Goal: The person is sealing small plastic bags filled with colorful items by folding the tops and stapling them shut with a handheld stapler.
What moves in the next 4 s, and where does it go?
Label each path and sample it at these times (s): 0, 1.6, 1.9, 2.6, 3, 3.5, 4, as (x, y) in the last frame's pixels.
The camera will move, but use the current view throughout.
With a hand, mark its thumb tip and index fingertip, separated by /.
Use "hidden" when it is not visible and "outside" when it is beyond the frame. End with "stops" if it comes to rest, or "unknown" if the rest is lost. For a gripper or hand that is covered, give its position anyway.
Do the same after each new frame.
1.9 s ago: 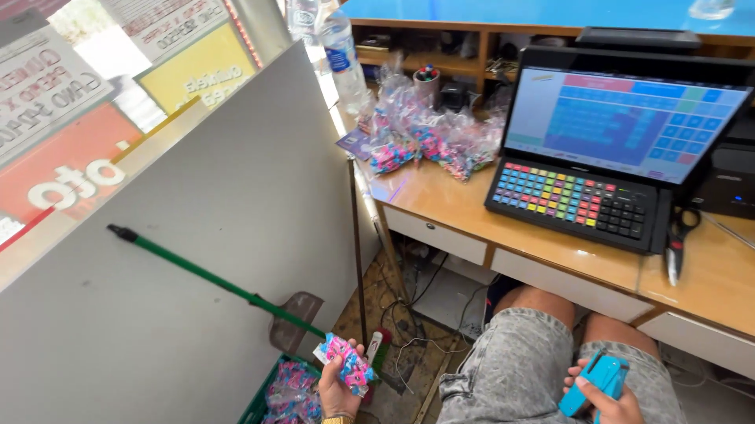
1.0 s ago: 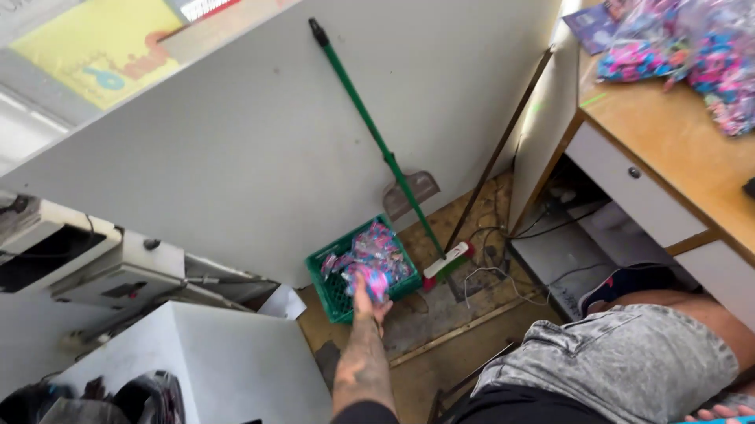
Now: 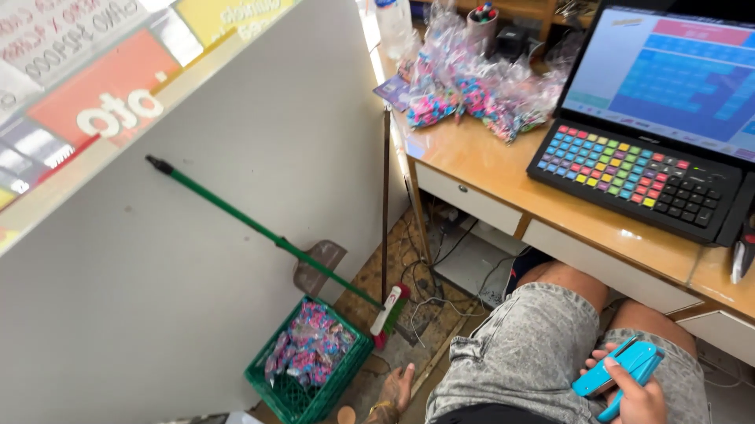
blue handheld stapler: (618, 370) outside outside stops
small clear bag of multicolored candies: hidden (459, 99) (459, 98) (529, 348) (533, 363) (528, 353) (542, 352)
left hand: (413, 361)/(401, 371) (449, 77)/(453, 78) (443, 70)/(451, 78) (494, 323)/(505, 322) (501, 331)/(508, 329) (501, 325)/(508, 321) (510, 322)/(500, 303)
right hand: (611, 359)/(607, 351) outside unknown

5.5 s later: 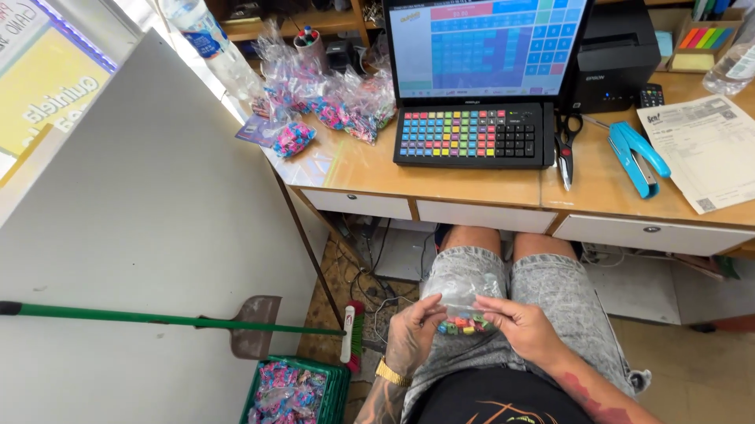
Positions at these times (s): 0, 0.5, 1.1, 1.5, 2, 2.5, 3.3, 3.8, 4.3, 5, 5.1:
blue handheld stapler: (637, 157) (637, 157) (637, 157) (637, 157) (637, 157) (637, 157) (624, 224) (518, 294) (494, 321) (503, 306) (516, 303)
small clear bag of multicolored candies: (464, 311) (463, 310) (462, 320) (469, 323) (478, 323) (485, 324) (465, 327) (467, 326) (468, 327) stops
left hand: (441, 314)/(439, 294) (434, 314)/(433, 310) (428, 307)/(419, 300) (456, 314)/(446, 293) (469, 324)/(460, 318) (483, 334)/(469, 323) (465, 326)/(455, 328) (468, 325)/(456, 323) (468, 328)/(455, 332) (467, 325)/(458, 327) (467, 319)/(459, 322)
right hand: (484, 317)/(476, 296) (490, 318)/(484, 306) (492, 309)/(484, 306) (488, 325)/(484, 316) (495, 323)/(484, 312) (507, 304)/(499, 292) (614, 226)/(612, 205) (494, 309)/(490, 284) (477, 324)/(470, 309) (488, 313)/(484, 299) (501, 313)/(494, 290)

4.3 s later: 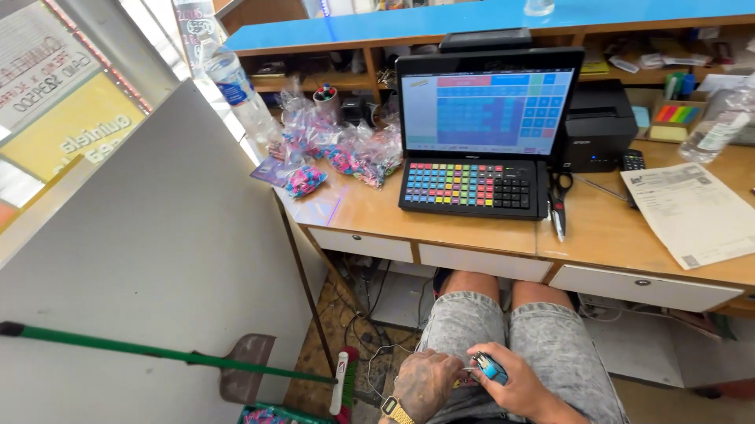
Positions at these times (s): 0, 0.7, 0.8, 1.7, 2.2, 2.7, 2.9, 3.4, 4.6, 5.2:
blue handheld stapler: (491, 369) (499, 353) (511, 352) (501, 349) (499, 348) (486, 353) (481, 361) (485, 369) stops
left hand: (465, 375)/(451, 378) (464, 371)/(455, 373) (464, 365)/(456, 368) (458, 364)/(450, 368) (458, 364)/(450, 369) (452, 368)/(450, 371) (451, 366)/(449, 369) (453, 367)/(453, 372) (460, 376)/(455, 378) (465, 368)/(450, 378)
right hand: (474, 371)/(467, 355) (485, 360)/(480, 345) (497, 361)/(491, 337) (517, 369)/(495, 338) (513, 362)/(492, 331) (494, 353)/(480, 337) (502, 359)/(490, 344) (510, 370)/(503, 352) (507, 371)/(496, 350) (507, 370)/(503, 355)

